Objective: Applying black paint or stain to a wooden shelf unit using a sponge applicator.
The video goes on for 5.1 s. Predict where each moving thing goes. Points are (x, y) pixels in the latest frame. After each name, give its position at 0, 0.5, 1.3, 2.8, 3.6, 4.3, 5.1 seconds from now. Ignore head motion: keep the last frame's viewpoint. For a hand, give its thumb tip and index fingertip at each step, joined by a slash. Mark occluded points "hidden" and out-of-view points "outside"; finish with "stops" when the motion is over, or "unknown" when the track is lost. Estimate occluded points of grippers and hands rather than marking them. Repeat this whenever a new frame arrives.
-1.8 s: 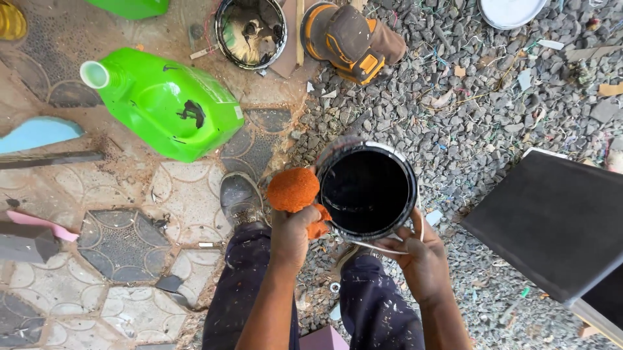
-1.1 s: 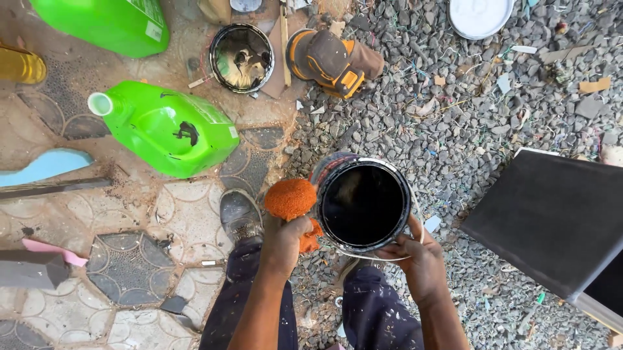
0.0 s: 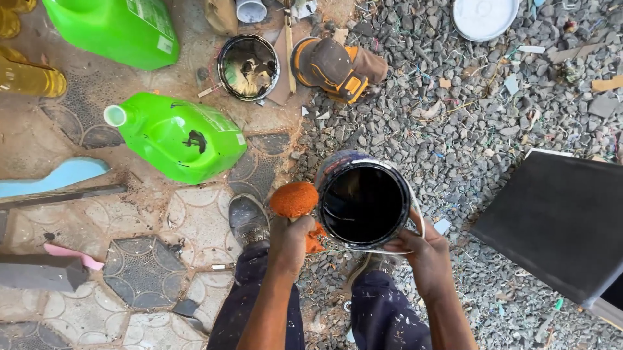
open can of black paint: (363, 201) (372, 208) (378, 205) (375, 211) (393, 206) (390, 203) (401, 212)
orange sponge applicator: (295, 204) (304, 206) (308, 206) (312, 204) (320, 207) (318, 206) (329, 208)
left hand: (312, 224)/(310, 217) (323, 225)/(325, 206) (326, 225)/(328, 203) (331, 220)/(330, 199) (345, 227)/(332, 195) (341, 224)/(336, 194) (351, 224)/(351, 204)
right hand: (400, 234)/(403, 204) (414, 242)/(411, 213) (419, 241)/(422, 206) (414, 249)/(411, 217) (435, 258)/(433, 222) (432, 259)/(431, 222) (436, 256)/(439, 221)

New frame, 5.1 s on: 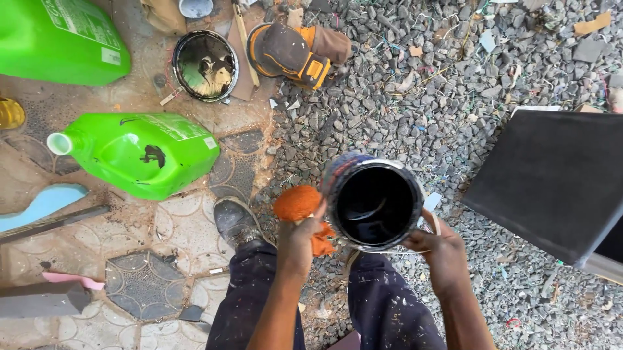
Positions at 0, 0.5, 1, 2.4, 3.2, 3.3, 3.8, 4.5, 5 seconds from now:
open can of black paint: (373, 202) (361, 193) (349, 195) (346, 188) (302, 191) (304, 201) (289, 196) (276, 198) (288, 193)
orange sponge applicator: (299, 208) (285, 205) (274, 206) (274, 220) (214, 233) (209, 234) (200, 242) (184, 242) (176, 256)
left hand: (321, 222)/(323, 199) (307, 220)/(312, 203) (297, 223)/(296, 205) (283, 231)/(276, 231) (235, 221)/(229, 222) (229, 223)/(222, 218) (223, 235)/(213, 225) (199, 227)/(199, 229) (209, 245)/(203, 253)
right hand: (413, 244)/(415, 205) (407, 231)/(406, 197) (389, 227)/(392, 200) (384, 227)/(389, 194) (334, 225)/(343, 190) (336, 227)/(347, 196) (327, 232)/(324, 193) (307, 229)/(317, 193) (325, 226)/(326, 187)

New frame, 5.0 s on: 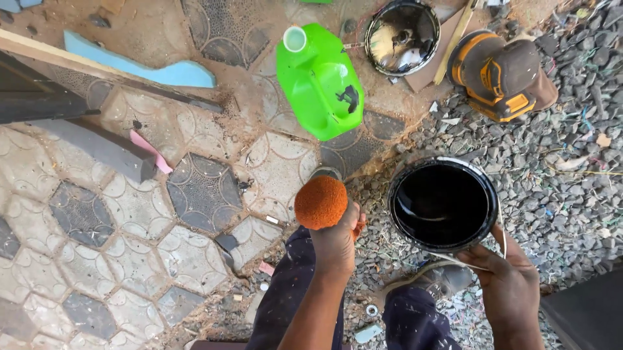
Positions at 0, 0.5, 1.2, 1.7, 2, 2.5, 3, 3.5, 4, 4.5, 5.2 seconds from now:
open can of black paint: (444, 205) (470, 197) (449, 194) (447, 192) (437, 194) (459, 206) (447, 204) (479, 224) (498, 214) (532, 227) (527, 230)
orange sponge applicator: (321, 202) (330, 195) (308, 191) (300, 185) (324, 175) (351, 170) (362, 168) (403, 185) (408, 186) (440, 206) (438, 209)
left hand: (357, 211)/(349, 215) (368, 193)/(350, 159) (346, 182)/(299, 142) (342, 173)/(291, 135) (363, 174)/(344, 153) (388, 176)/(375, 158) (399, 175)/(394, 161) (440, 203)/(429, 194) (447, 200)/(432, 184) (477, 221)/(466, 198) (473, 227)/(458, 203)
right hand: (478, 260)/(490, 224) (500, 259)/(517, 232) (481, 248)/(494, 222) (480, 250)/(491, 219) (471, 250)/(484, 214) (502, 265)/(508, 229) (492, 265)/(498, 229) (529, 284)/(524, 241) (519, 275)/(519, 235) (553, 300)/(567, 255) (546, 295)/(554, 270)

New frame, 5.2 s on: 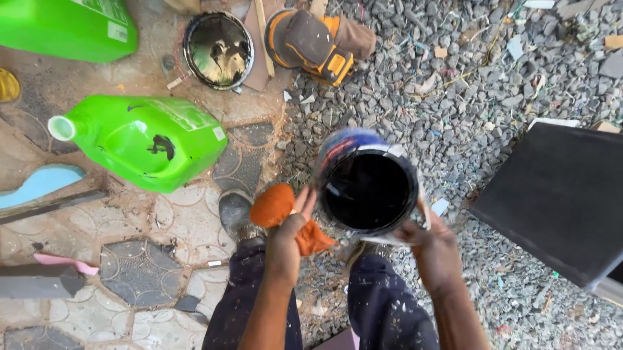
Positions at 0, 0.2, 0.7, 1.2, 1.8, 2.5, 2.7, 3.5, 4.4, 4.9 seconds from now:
open can of black paint: (366, 185) (384, 204) (455, 271) (577, 315) outside outside outside outside outside outside
orange sponge applicator: (277, 210) (284, 224) (336, 287) outside outside outside outside outside outside outside
left hand: (302, 216)/(306, 189) (314, 232)/(321, 202) (383, 310)/(369, 254) outside/(422, 295) outside outside outside outside outside outside
right hand: (405, 232)/(415, 201) (422, 253)/(432, 213) (500, 348)/(502, 285) outside outside outside outside outside outside outside

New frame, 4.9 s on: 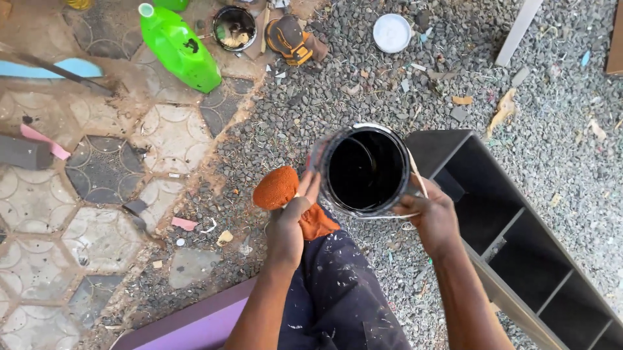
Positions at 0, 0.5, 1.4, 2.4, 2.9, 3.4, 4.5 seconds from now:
open can of black paint: (363, 170) (380, 180) (418, 171) (384, 122) (403, 85) (446, 73) (434, 77)
orange sponge applicator: (279, 192) (308, 193) (379, 209) (349, 171) (356, 148) (423, 142) (518, 114)
left hand: (290, 209)/(291, 181) (344, 193)/(340, 167) (404, 203)/(386, 190) (366, 169)/(363, 169) (368, 137)/(364, 137) (430, 127)/(425, 131) (531, 106)/(547, 102)
right hand: (403, 204)/(403, 173) (419, 211)/(411, 182) (477, 182)/(461, 160) (423, 116)/(410, 109) (451, 72)/(433, 57) (493, 38)/(468, 33) (476, 54)/(454, 42)

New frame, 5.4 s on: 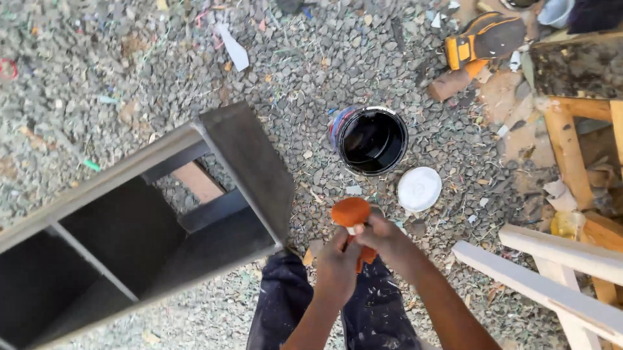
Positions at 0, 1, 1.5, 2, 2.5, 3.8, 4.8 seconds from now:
orange sponge applicator: (351, 216) (365, 205) (338, 238) (380, 173) (370, 136) (369, 141) (361, 131)
left hand: (361, 236)/(358, 254) (319, 195)/(330, 193) (311, 198)/(336, 191) (329, 194)/(339, 191) (333, 195)/(340, 194) (327, 197)/(339, 200) (327, 197)/(339, 202)
right hand: (352, 230)/(345, 219) (376, 190)/(371, 197) (335, 239)/(344, 235) (387, 168)/(375, 167) (367, 138)/(374, 127) (374, 134)/(370, 134) (359, 132)/(364, 127)

